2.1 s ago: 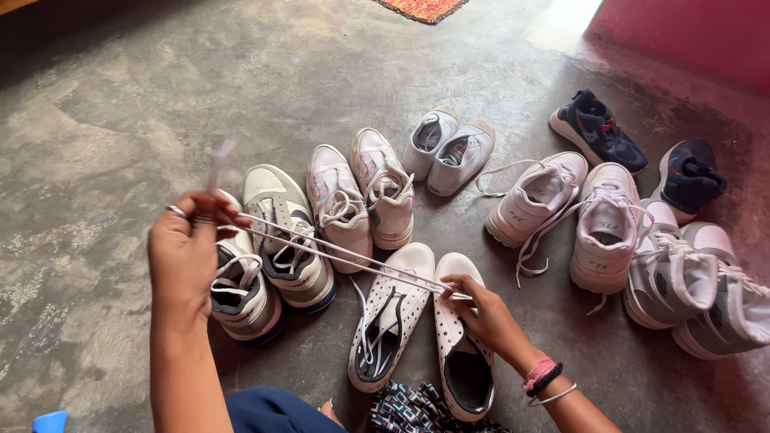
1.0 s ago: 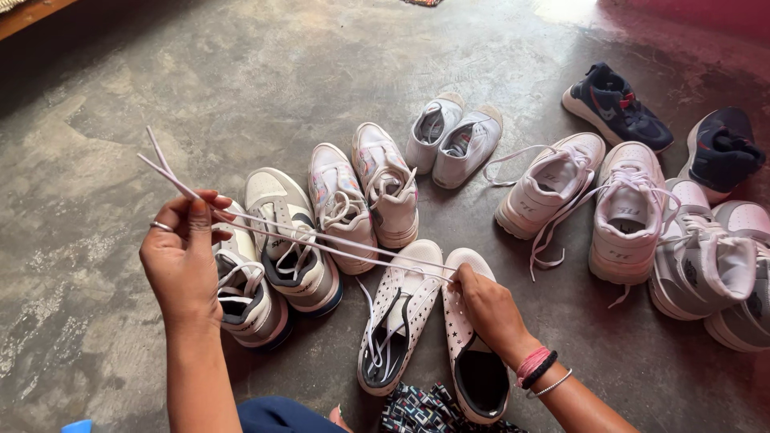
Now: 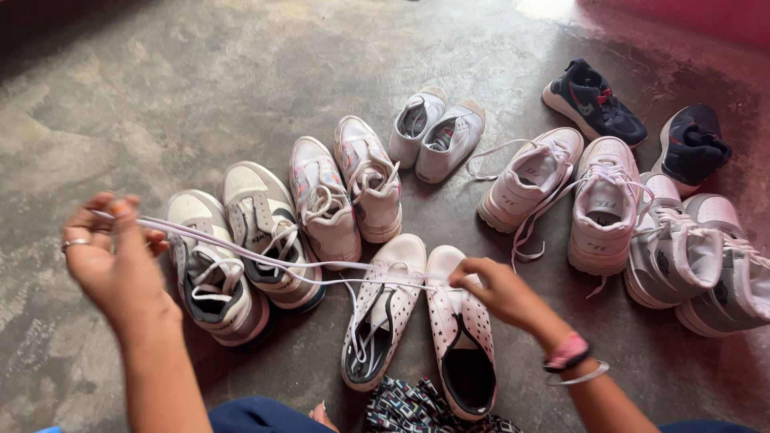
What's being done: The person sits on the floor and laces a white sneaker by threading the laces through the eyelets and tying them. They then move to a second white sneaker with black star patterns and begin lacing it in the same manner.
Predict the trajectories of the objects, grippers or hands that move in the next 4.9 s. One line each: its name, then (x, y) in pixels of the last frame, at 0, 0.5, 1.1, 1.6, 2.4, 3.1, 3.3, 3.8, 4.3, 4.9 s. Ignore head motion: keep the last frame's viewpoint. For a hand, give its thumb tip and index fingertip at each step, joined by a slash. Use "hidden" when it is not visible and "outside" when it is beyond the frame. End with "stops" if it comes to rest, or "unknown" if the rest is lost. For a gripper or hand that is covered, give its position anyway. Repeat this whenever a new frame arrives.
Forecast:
white shoelace: (283, 262) (406, 276) (398, 240) (421, 257) (427, 241) (367, 264) (366, 270) (375, 276) (381, 276) (384, 272)
left hand: (129, 204)/(115, 200) (480, 303)/(486, 275) (302, 174)/(315, 186) (396, 236)/(365, 195) (349, 236)/(353, 246) (442, 259)/(441, 235) (448, 263)/(434, 247) (469, 340)/(429, 299) (464, 340)/(437, 314) (437, 295)/(427, 291)
right hand: (452, 281)/(455, 283) (497, 267)/(496, 280) (466, 288)/(461, 281) (464, 255)/(463, 266) (499, 244)/(507, 249) (452, 268)/(444, 248) (464, 262)/(460, 253) (461, 292)/(469, 287) (455, 296)/(454, 289) (451, 287)/(458, 271)

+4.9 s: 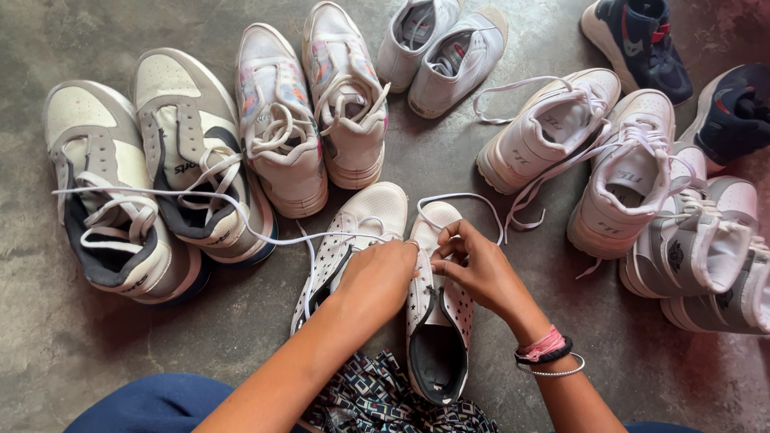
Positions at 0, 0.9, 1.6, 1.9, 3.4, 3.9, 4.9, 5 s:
white sneaker with black stars: (438, 303) (433, 299) (424, 296) (411, 292) stops
white shoelace: (355, 236) (419, 255) (326, 219) (303, 206) (376, 242) (374, 222) (300, 200) (301, 203)
left hand: (416, 274)/(405, 266) (397, 258)/(396, 258) (168, 116)/(186, 133) (94, 61)/(111, 98) (361, 230)/(368, 225) (311, 160)/(327, 179) outside outside
right hand: (433, 265)/(445, 247) (455, 289)/(462, 199) (440, 294)/(457, 191) (435, 288)/(454, 204) (431, 293)/(456, 216) stops

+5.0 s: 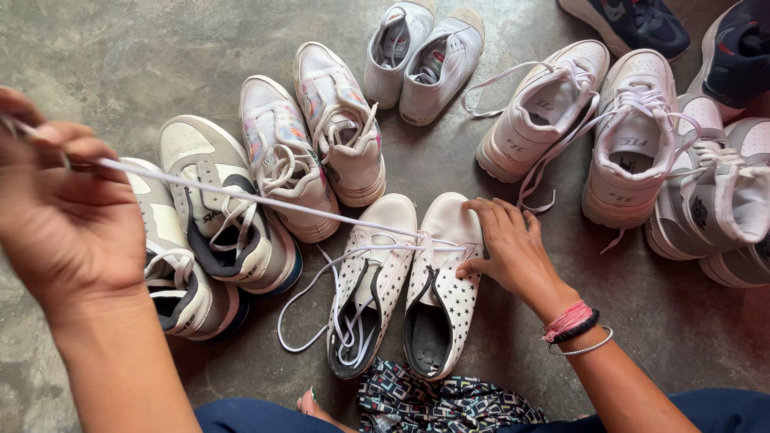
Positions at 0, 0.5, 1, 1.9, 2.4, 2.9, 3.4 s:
white sneaker with black stars: (443, 284) (442, 286) (442, 281) (459, 280) (466, 284) stops
white shoelace: (325, 215) (350, 237) (355, 229) (349, 249) (349, 248) (350, 247) (354, 245)
left hand: (34, 135)/(13, 111) (253, 129)/(254, 116) (341, 163)/(336, 157) (455, 251)/(446, 249) (465, 252)/(459, 248) (470, 255)/(471, 245) (474, 257)/(465, 256)
right hand: (461, 276)/(470, 204) (450, 258)/(463, 198) (445, 262)/(473, 198) (485, 259)/(474, 200) (492, 257)/(475, 204) stops

